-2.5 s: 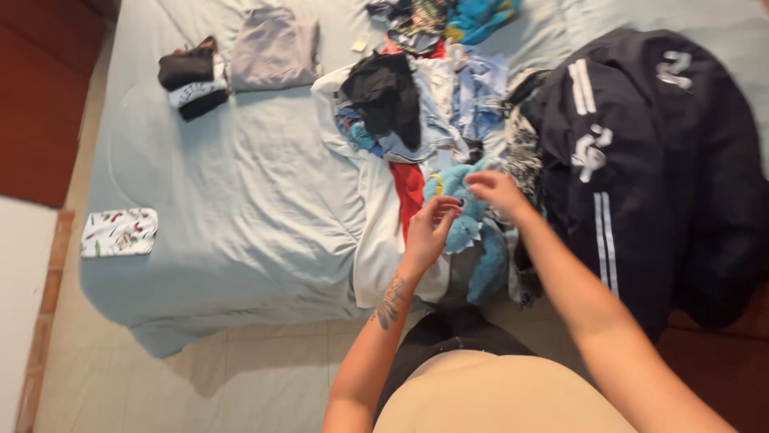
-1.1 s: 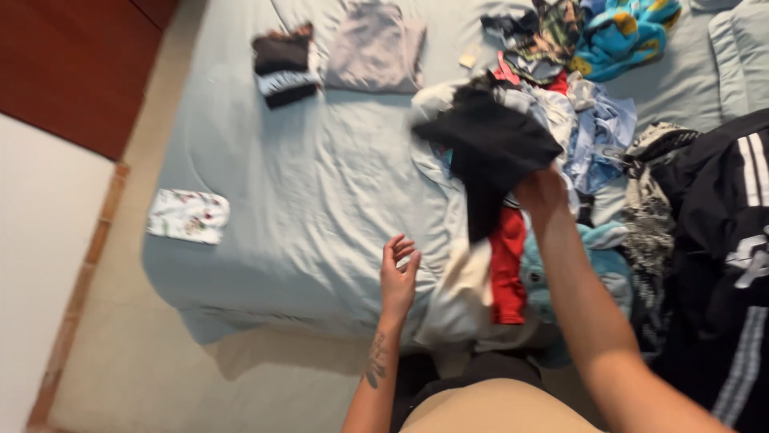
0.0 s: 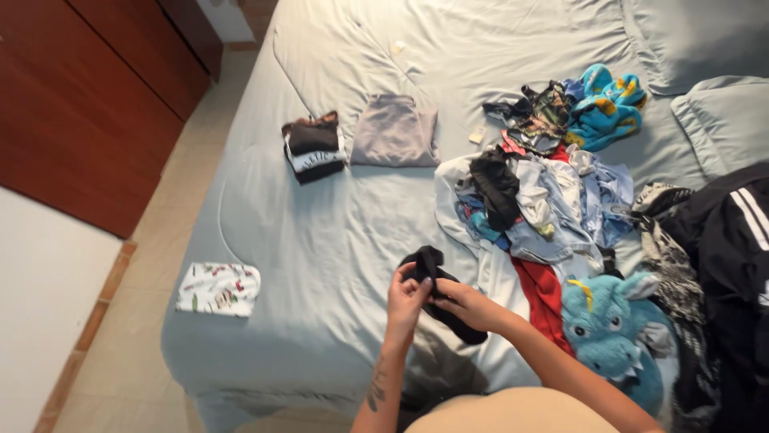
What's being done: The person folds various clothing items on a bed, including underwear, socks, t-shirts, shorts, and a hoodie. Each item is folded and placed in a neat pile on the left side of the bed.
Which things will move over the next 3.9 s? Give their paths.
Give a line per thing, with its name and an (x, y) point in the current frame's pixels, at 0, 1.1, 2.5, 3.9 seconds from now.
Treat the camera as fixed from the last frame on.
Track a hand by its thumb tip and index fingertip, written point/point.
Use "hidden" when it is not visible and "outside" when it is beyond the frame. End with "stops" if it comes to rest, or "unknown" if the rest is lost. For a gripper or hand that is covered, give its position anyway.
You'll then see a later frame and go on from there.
black shorts: (442, 295) (421, 273) (423, 208) (400, 212)
left hand: (429, 280)/(414, 265) (366, 256)/(371, 245) (353, 165)/(339, 168) (394, 173)/(401, 166)
right hand: (439, 303)/(428, 297) (469, 262)/(457, 260) (495, 169)/(492, 157) (390, 204)/(401, 153)

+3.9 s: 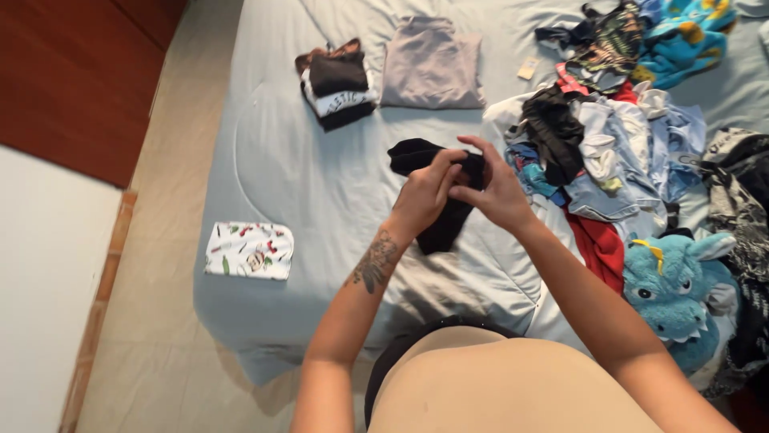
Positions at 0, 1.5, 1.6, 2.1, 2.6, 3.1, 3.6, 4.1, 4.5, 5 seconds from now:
black shorts: (439, 192) (264, 256) stops
black sports bra with white logo: (553, 132) (553, 132) (553, 132) (553, 132) (574, 127) (575, 162) (538, 232) (535, 203) (545, 198) (510, 237)
left hand: (459, 169)/(467, 158) (390, 218)/(384, 205) (427, 218)/(423, 203) (516, 211)/(519, 201) (510, 194)/(507, 178) (515, 170)/(513, 162) (449, 181)/(450, 219) (434, 200)/(465, 182) (471, 192)/(472, 194) (526, 193)/(519, 186)
right hand: (447, 200)/(461, 139) (435, 238)/(427, 230) (467, 242)/(463, 235) (558, 197)/(564, 186) (573, 165)/(579, 155) (586, 160)/(594, 106) (607, 196)/(584, 207) (602, 244)/(604, 236) (637, 209)/(635, 216) (563, 197)/(556, 193)

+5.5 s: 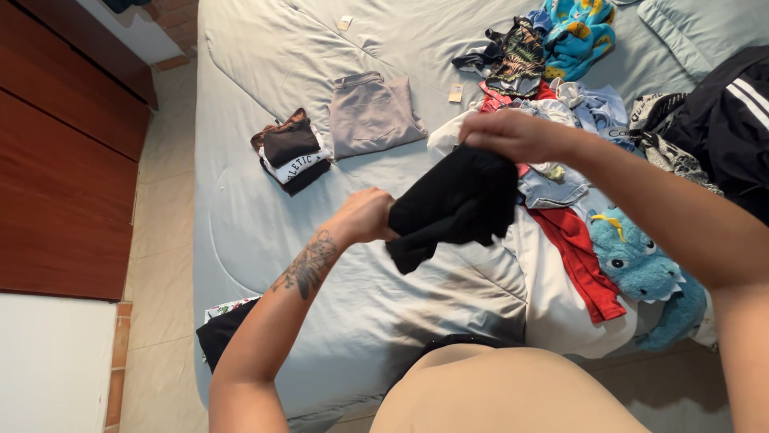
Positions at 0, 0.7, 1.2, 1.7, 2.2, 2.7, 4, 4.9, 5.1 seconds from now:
black sports bra with white logo: (457, 202) (427, 158) (421, 162) (425, 164) (428, 166) (384, 209) (262, 339) (243, 320) (249, 305)
left hand: (393, 240)/(387, 225) (344, 151)/(326, 165) (320, 151)/(307, 140) (427, 131)/(430, 103) (409, 157)/(413, 147) (372, 231)/(375, 204) (243, 358)/(241, 370) (282, 292)/(252, 281) (372, 251)/(365, 240)
right hand: (470, 141)/(465, 154) (537, 107)/(547, 92) (536, 123)/(533, 116) (428, 155)/(448, 103) (431, 127)/(430, 99) (418, 227)/(422, 171) (251, 314)/(242, 311) (401, 250)/(401, 247) (454, 234)/(455, 229)

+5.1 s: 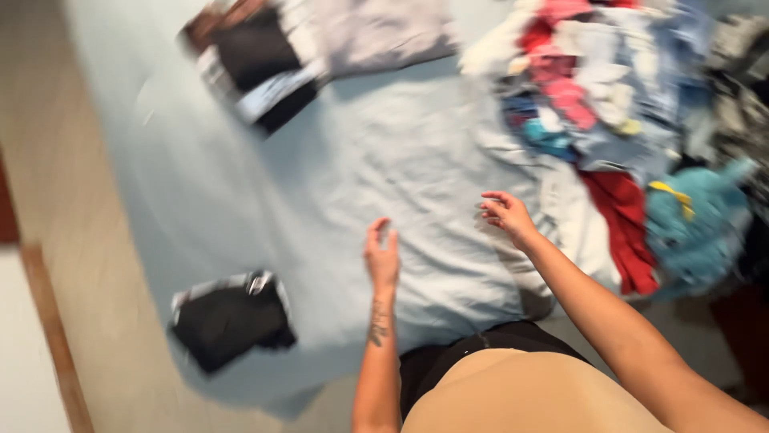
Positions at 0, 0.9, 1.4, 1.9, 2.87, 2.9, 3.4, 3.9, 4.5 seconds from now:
pair of white socks: hidden (593, 80) (573, 146) (536, 175) (525, 237) (522, 236) (554, 258) (548, 265) (533, 264)
left hand: (395, 232)/(385, 218) (561, 91)/(567, 113) (578, 110)/(572, 103) (552, 192)/(539, 184) (536, 243)/(533, 252) (538, 245)/(536, 254) (567, 254)/(580, 265) (608, 274)/(600, 290) (560, 253)/(561, 259)
right hand: (486, 201)/(484, 192) (602, 85)/(603, 71) (603, 171)/(590, 161) (553, 194)/(568, 178) (552, 267)/(553, 245) (550, 266)/(550, 244) (580, 277)/(584, 264) (587, 269)/(599, 252) (571, 262)/(569, 259)

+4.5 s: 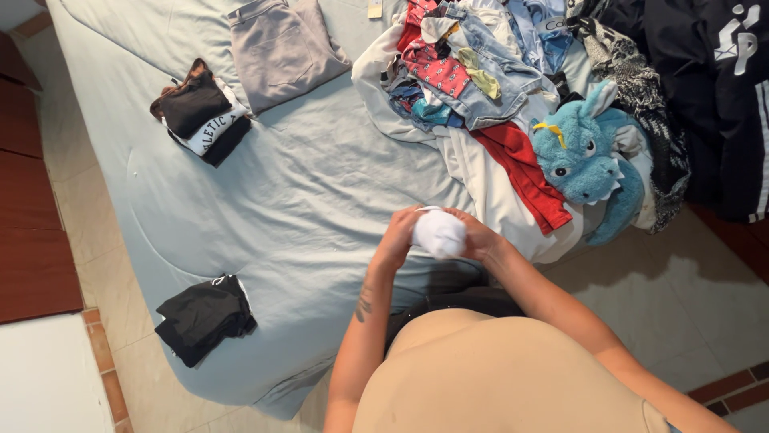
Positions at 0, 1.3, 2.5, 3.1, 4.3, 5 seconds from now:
pair of white socks: (439, 232) (309, 105) stops
pair of pink patterned socks with white lining: (435, 70) (404, 80) (375, 132) (329, 131) (407, 198) (389, 203)
cream ankle sock: (437, 28) (437, 28) (412, 173) (456, 54) (458, 34) (458, 34)
left hand: (422, 209)/(426, 214) (350, 127)/(355, 121) (369, 140)/(367, 139) (351, 159)/(328, 133) (399, 206)/(388, 200) (396, 197)/(391, 195)
right hand: (441, 216)/(439, 213) (414, 91)/(415, 67) (414, 179)/(410, 164) (448, 97)/(442, 46) (410, 199)/(408, 196) (409, 206)/(406, 209)

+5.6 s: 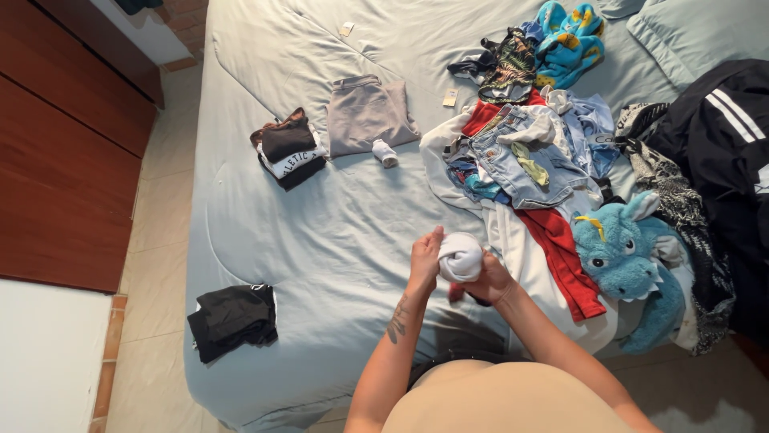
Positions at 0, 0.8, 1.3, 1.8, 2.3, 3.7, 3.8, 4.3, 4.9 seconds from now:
pair of pink patterned socks with white lining: (460, 259) (458, 273) (467, 276) (318, 277) (302, 315) (300, 267) stops
light blue denim shorts: (529, 160) (529, 160) (529, 160) (529, 160) (529, 160) (528, 153) (530, 149) (565, 152) (585, 89)
pale yellow-green sock: (529, 164) (529, 164) (529, 164) (529, 164) (529, 164) (530, 160) (538, 154) (568, 137) (616, 111)
white garment: (550, 152) (550, 152) (550, 152) (550, 152) (550, 152) (550, 152) (550, 152) (528, 200) (516, 174)
left hand: (440, 226)/(449, 239) (451, 233)/(437, 253) (441, 232)/(436, 253) (304, 291)/(302, 308) (308, 323)/(291, 333) (482, 178)/(469, 167) (495, 182)/(478, 176) (525, 142)/(514, 152) (485, 86)/(494, 97)
right hand: (474, 247)/(463, 245) (473, 266)/(464, 247) (468, 249)/(454, 245) (432, 267)/(419, 265) (411, 283)/(400, 284) (502, 179)/(504, 152) (506, 169)/(513, 148) (571, 162)/(570, 167) (552, 112)/(572, 86)

